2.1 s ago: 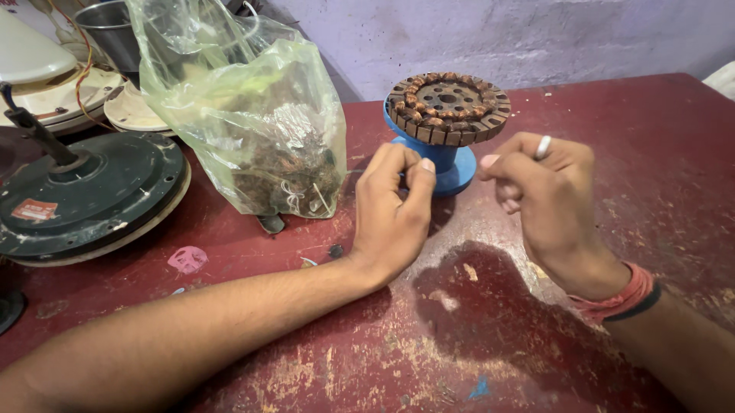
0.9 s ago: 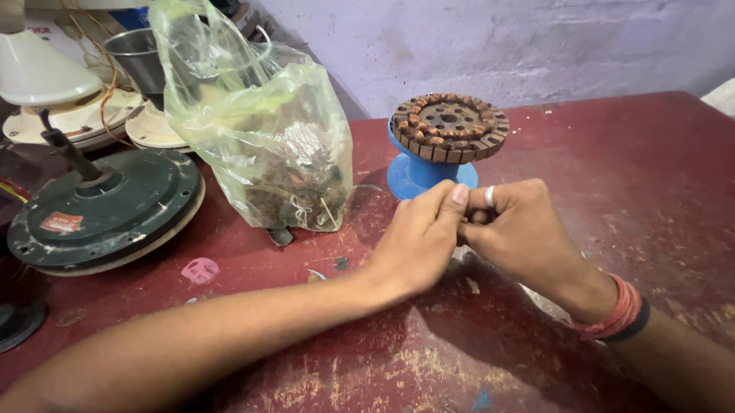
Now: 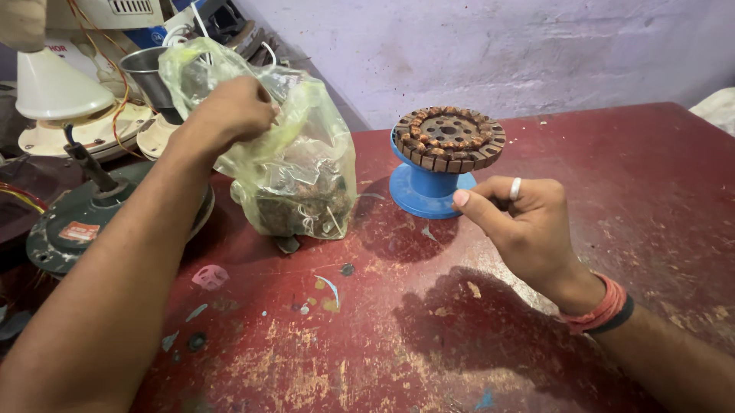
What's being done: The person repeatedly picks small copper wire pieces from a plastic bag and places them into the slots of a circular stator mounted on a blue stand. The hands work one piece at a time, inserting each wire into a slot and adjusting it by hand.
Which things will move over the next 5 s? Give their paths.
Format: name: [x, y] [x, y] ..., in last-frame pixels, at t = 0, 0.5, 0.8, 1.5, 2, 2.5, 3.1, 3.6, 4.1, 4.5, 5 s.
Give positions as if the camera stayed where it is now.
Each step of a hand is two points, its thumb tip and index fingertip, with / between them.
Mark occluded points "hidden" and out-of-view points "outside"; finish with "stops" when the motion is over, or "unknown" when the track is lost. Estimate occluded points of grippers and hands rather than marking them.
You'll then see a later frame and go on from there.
translucent green plastic bag: [279, 155] [280, 154] [295, 154] [273, 147] stops
left hand: [279, 109]/[263, 106] [270, 122]/[247, 119] [285, 73]/[279, 57] [453, 241]/[456, 227] [435, 194]/[437, 198] [439, 184]/[439, 187] [434, 182]/[440, 192] [437, 184]/[441, 191] [429, 176]/[430, 184] [435, 179]/[436, 179] [430, 173]/[428, 172]
right hand: [464, 196]/[459, 205] [466, 189]/[460, 197] [471, 165]/[479, 146] [477, 152]/[485, 160] [481, 165]/[479, 171] [463, 189]/[460, 194] [468, 180]/[464, 186] [464, 176]/[467, 188] [454, 186]/[456, 194] [461, 183]/[446, 176] [456, 169]/[457, 146]

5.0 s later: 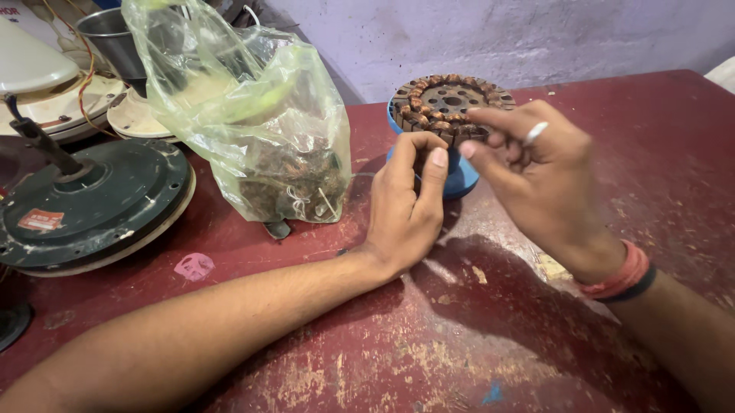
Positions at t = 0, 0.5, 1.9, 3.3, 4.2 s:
left hand: [441, 150]/[437, 149] [438, 145]/[440, 176] [433, 150]/[436, 163] [450, 103]/[452, 132] [455, 173]/[452, 179]
right hand: [470, 145]/[471, 118] [470, 132]/[472, 125] [488, 160]/[489, 168] [488, 129]/[491, 131] [500, 143]/[497, 152]

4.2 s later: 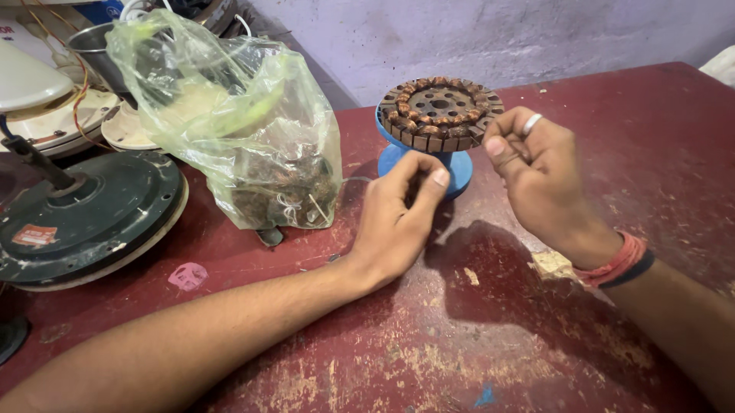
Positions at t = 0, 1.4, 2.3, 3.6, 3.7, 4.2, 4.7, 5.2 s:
left hand: [440, 174]/[438, 180] outside [445, 182]/[448, 193] [447, 189]/[447, 198] [446, 188]/[447, 197] [456, 199]/[456, 206] [454, 199]/[455, 195] [456, 191]/[462, 182]
right hand: [487, 141]/[484, 151] [495, 129]/[493, 137] [479, 156]/[475, 151] [486, 152]/[482, 159] [485, 156]/[480, 161] [484, 159]/[480, 159] [485, 160]/[487, 161] [483, 156]/[477, 159]

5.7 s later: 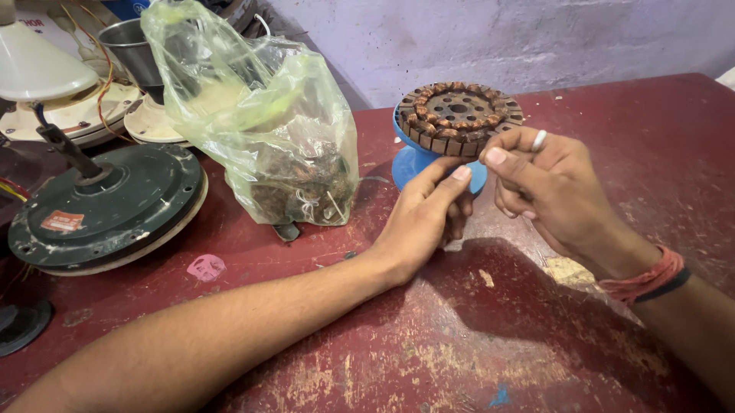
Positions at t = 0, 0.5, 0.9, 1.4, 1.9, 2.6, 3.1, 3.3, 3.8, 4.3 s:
thin copper wire piece: [479, 158] [476, 160] [478, 169] [477, 161] [479, 163] [476, 184] [474, 162] [476, 161] [467, 165] [473, 165]
left hand: [463, 171]/[478, 166] [466, 153]/[465, 185] [468, 171]/[477, 182] [466, 160]/[469, 181] [472, 158]/[466, 183] [465, 180]/[474, 198] [467, 159]/[464, 181] [467, 162]/[465, 184] [458, 164]/[460, 171] [466, 167]/[471, 173]
right hand: [497, 154]/[487, 158] [488, 159]/[480, 169] [511, 157]/[503, 166] [489, 166]/[480, 170] [495, 171]/[487, 175] [513, 142]/[491, 167] [484, 163]/[483, 183] [483, 167]/[481, 186] [497, 148]/[489, 168] [511, 142]/[505, 160]

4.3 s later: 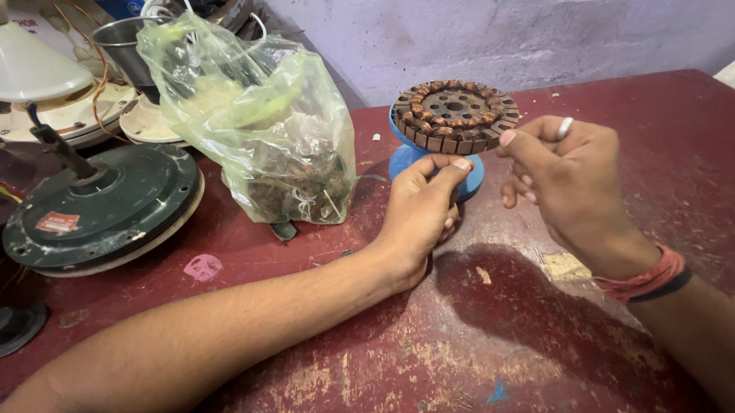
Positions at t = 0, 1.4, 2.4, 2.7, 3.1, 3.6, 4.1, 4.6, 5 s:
left hand: [464, 164]/[468, 170] [443, 172]/[457, 172] [449, 176]/[464, 177] [457, 182]/[466, 174] [464, 180]/[473, 162] [466, 179]/[455, 159] [462, 169]/[457, 183] [453, 171]/[452, 182] [476, 204]/[474, 208]
right hand: [509, 138]/[502, 156] [457, 213]/[452, 227] [498, 146]/[456, 164] [477, 154]/[455, 163] [486, 147]/[469, 154] [535, 124]/[516, 128] [525, 216]/[527, 223] [564, 106]/[546, 113] [567, 105]/[548, 109]

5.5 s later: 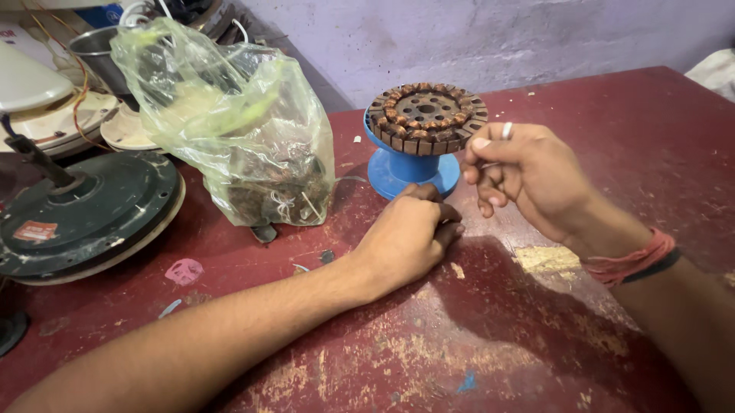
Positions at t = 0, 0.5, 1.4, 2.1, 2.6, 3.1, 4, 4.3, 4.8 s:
left hand: [454, 228]/[454, 221] [450, 231]/[447, 223] [437, 211]/[443, 206] [426, 171]/[433, 179] [453, 230]/[442, 203] [444, 226]/[437, 224] [436, 214]/[434, 212] [437, 211]/[434, 210] [455, 200]/[447, 211]
right hand: [482, 144]/[474, 160] [496, 139]/[488, 156] [444, 201]/[435, 213] [501, 175]/[500, 182] [546, 216]/[548, 224] [523, 247]/[550, 255] [524, 233]/[562, 239] [524, 230]/[533, 241] [469, 233]/[466, 227]

